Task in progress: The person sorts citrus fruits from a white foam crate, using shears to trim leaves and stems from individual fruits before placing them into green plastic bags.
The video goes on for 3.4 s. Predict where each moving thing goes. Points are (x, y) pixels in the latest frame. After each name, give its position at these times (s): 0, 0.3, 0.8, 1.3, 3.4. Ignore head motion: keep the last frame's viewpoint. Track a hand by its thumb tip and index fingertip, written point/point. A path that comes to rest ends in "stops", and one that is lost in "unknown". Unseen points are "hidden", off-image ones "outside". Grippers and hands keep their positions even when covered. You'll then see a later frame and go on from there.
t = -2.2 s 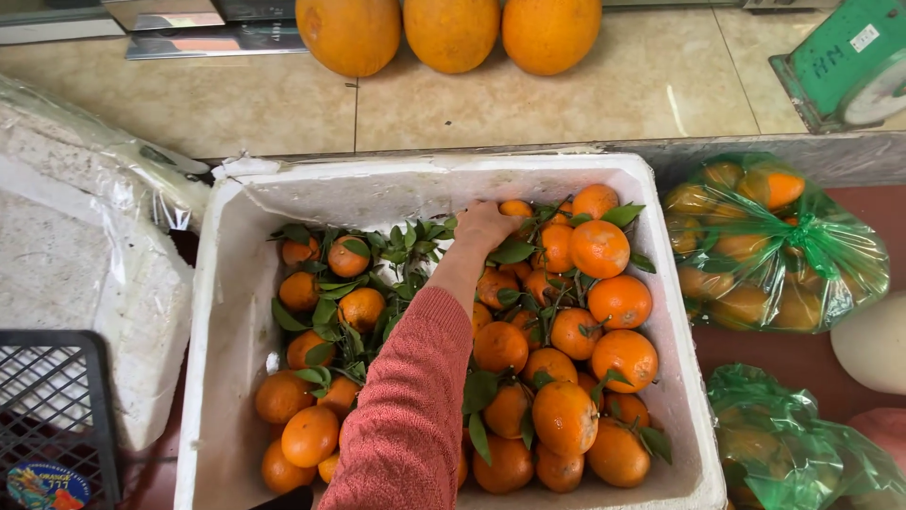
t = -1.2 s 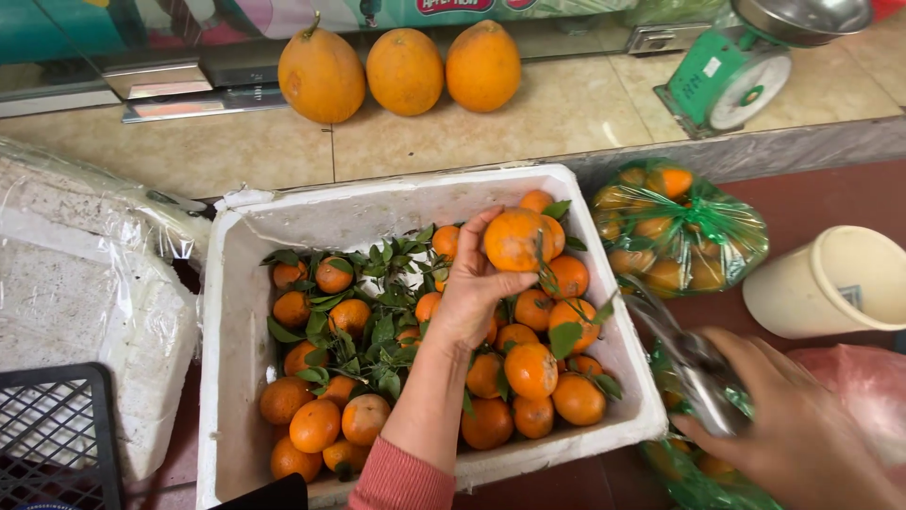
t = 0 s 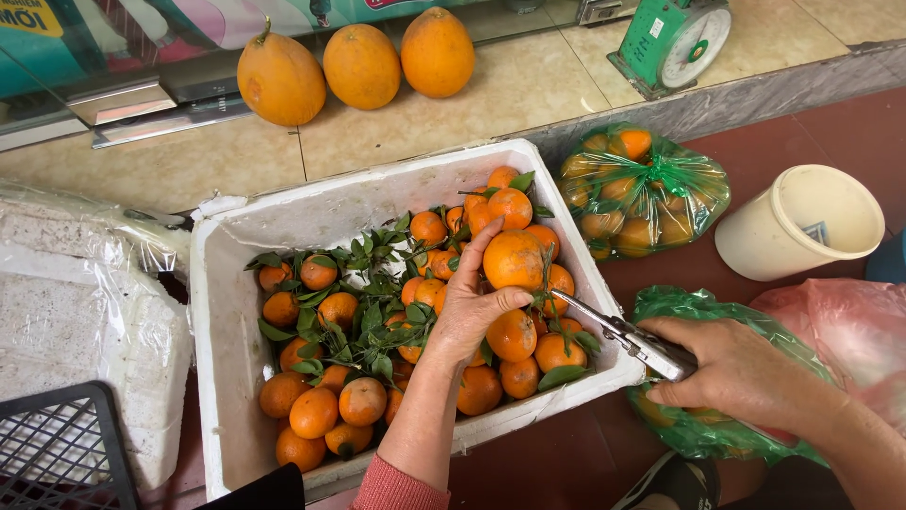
metal pruning shears: (637, 344) (633, 354) (631, 361) (904, 296) hidden
orange with stem: (515, 262) (516, 267) (520, 272) (563, 268) hidden
left hand: (528, 297)/(501, 224) (522, 295)/(505, 235) (527, 293)/(515, 239) (559, 280)/(538, 248) (522, 218)/(491, 188)
right hand: (653, 400)/(638, 334) (650, 405)/(629, 349) (643, 408)/(623, 360) (838, 349)/(851, 295) unknown

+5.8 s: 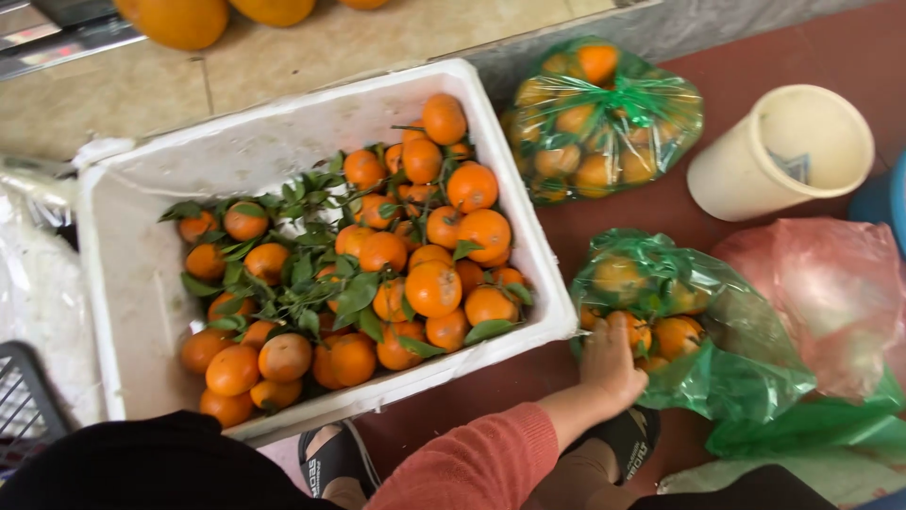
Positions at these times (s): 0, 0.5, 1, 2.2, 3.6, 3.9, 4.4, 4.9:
metal pruning shears: hidden hidden hidden (901, 383) (510, 416) (482, 403) (473, 402) (473, 402)
round orange: (433, 288) (441, 283) (480, 268) (734, 330) (719, 312) stops
round orange: (490, 307) (490, 307) (490, 307) (490, 307) (490, 307) (490, 307) (486, 301) (471, 303)
left hand: (637, 373)/(625, 322) (466, 304)/(440, 221) (463, 263)/(450, 226) (748, 336)/(738, 303) (481, 393)/(478, 402) (355, 259)/(359, 249) (348, 256)/(348, 252) (383, 265)/(377, 262)

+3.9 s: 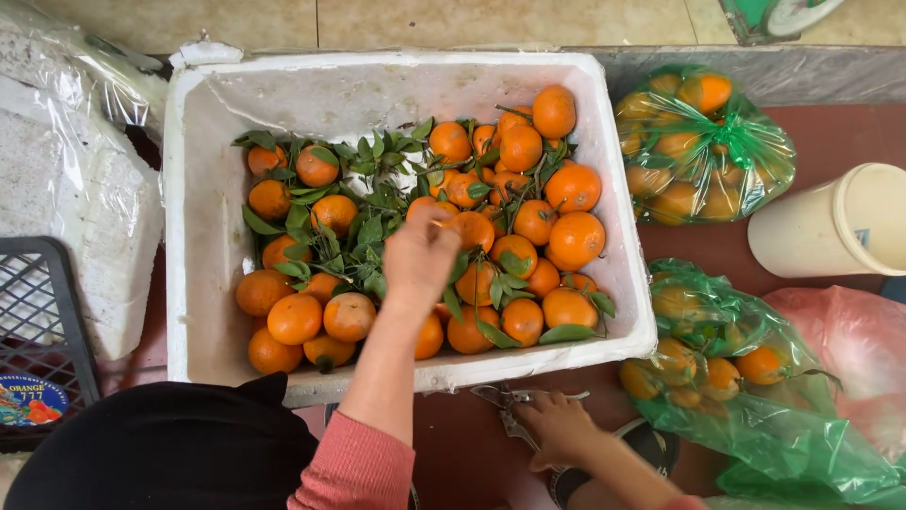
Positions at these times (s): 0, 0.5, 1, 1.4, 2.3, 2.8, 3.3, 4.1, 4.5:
round orange: (569, 310) (559, 307) (559, 308) (559, 304) (758, 403) (721, 412) hidden hidden hidden
left hand: (457, 237)/(461, 228) (436, 231)/(433, 226) (474, 249)/(459, 243) (470, 248)/(455, 241) (733, 459)/(733, 412) (712, 482)/(710, 481) (707, 477)/(714, 436) (665, 488)/(655, 472) (643, 483)/(653, 467)
right hand: (530, 469)/(523, 406) (563, 339)/(557, 294) (552, 314)/(555, 263) (549, 320)/(547, 270) (761, 380)/(761, 387) (697, 404)/(702, 429) outside/(902, 342) (575, 301)/(568, 277) (584, 316)/(593, 281)

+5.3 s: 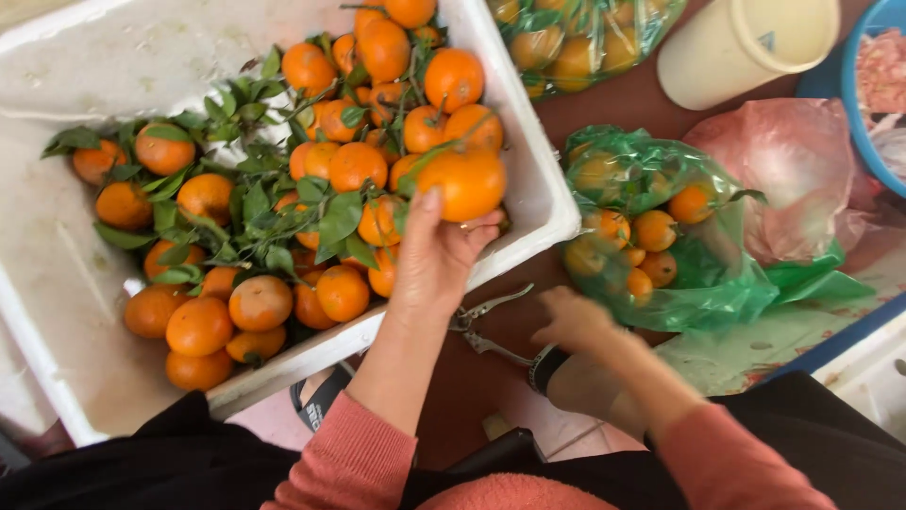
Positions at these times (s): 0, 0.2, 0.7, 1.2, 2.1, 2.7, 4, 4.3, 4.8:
metal pruning shears: (467, 323) (467, 323) (463, 315) (551, 379) (569, 287) (527, 259) (451, 340) stops
orange with stem and leaf: (460, 181) (445, 191) (455, 198) (467, 206) (484, 216) (439, 212) (357, 171) (603, 201) (682, 239)
left hand: (434, 192)/(455, 175) (410, 195)/(444, 185) (426, 199)/(464, 185) (469, 227)/(453, 172) (499, 252)/(465, 181) (454, 251)/(418, 178) (347, 204)/(340, 155) (613, 256)/(564, 153) (639, 324)/(644, 298)
right hand: (533, 338)/(539, 304) (512, 369)/(498, 297) (506, 338)/(491, 295) (557, 382)/(541, 364) (540, 332)/(555, 305) (511, 310)/(518, 280) (495, 390)/(477, 344) (682, 261)/(619, 167) (685, 263)/(672, 214)

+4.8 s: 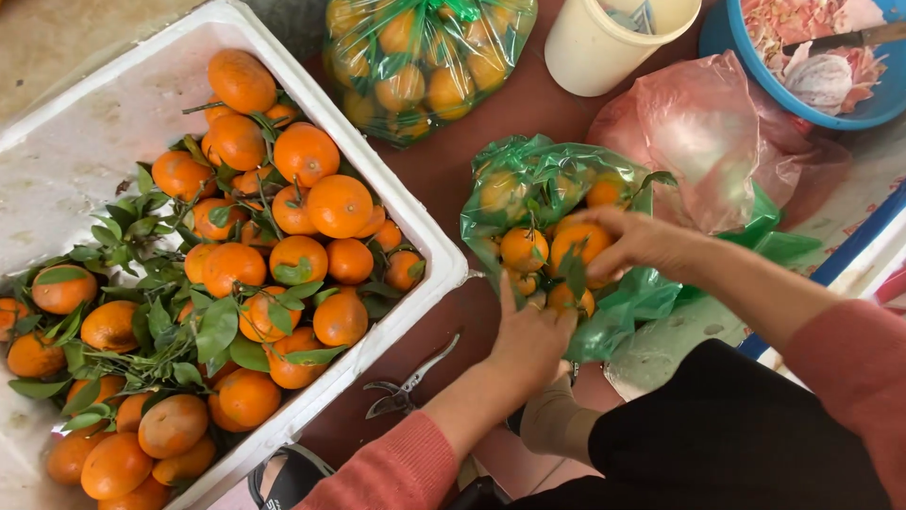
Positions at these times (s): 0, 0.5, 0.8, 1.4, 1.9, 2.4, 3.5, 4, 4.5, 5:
orange with stem and leaf: (580, 251) (553, 293) (567, 293) (572, 293) (569, 291) (569, 291) (569, 291) (569, 291) (569, 291) hidden
open green plastic bag: (559, 241) (552, 234) (563, 243) (568, 245) (567, 244) (564, 242) (558, 232) (559, 233) (567, 225) (517, 255)
left hand: (564, 347)/(563, 317) (526, 345)/(542, 353) (543, 368)/(544, 360) (543, 315)/(539, 298) (541, 256)/(506, 239) (537, 258)/(506, 238) (543, 272)/(514, 257) (548, 271)/(514, 246) (536, 269)/(505, 243) (485, 379)/(490, 332)
right hand: (586, 277)/(573, 223) (541, 329)/(520, 292) (579, 312)/(540, 286) (582, 319)/(559, 281) (577, 317)/(561, 273) (570, 252)/(580, 214) (565, 250)/(575, 207) (570, 247)/(557, 197) (591, 243)/(586, 196) (470, 267)/(451, 234)

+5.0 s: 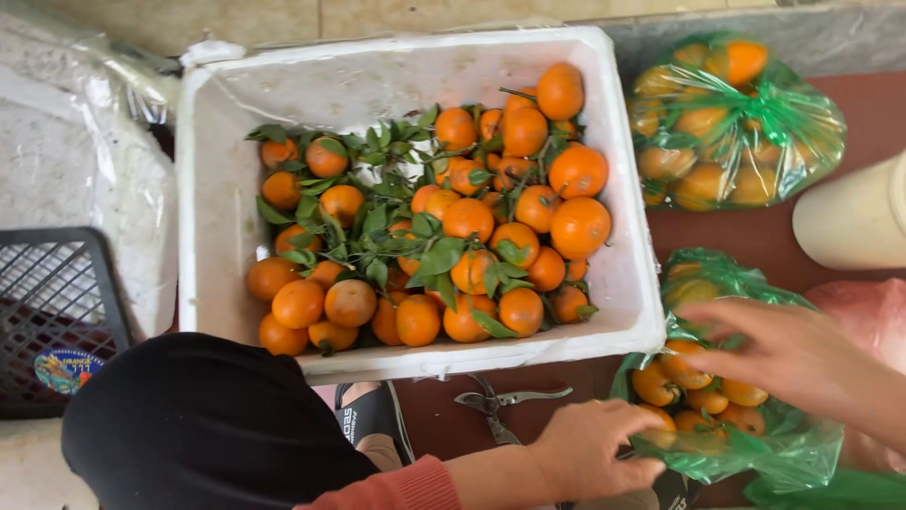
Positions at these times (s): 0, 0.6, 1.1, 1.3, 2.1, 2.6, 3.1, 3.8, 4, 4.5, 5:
orange with several leaves: (474, 271) (468, 257) (594, 225) (710, 251) (817, 357) (770, 366) (745, 345) stops
orange with leaf: (467, 221) (467, 221) (467, 221) (467, 221) (467, 221) (467, 221) (467, 221) (467, 221) (467, 221) (461, 206) (415, 200)
left hand: (657, 467)/(663, 426) (568, 405)/(567, 384) (555, 372)/(553, 375) (528, 330)/(532, 324) (591, 349)/(599, 345) (561, 321)/(568, 319) (563, 319)/(569, 317) (516, 273)/(520, 269) (433, 217)/(434, 204) (467, 220)/(458, 185) (385, 190)/(420, 191)
right hand: (690, 361)/(677, 319) (455, 284)/(478, 195) (638, 220)/(616, 214) (755, 268)/(709, 225) (772, 371)/outside (740, 354)/(793, 350) (764, 370)/(786, 350) (835, 369)/(846, 367) (798, 324)/(798, 318) (604, 252)/(601, 224) (497, 261)/(519, 215)

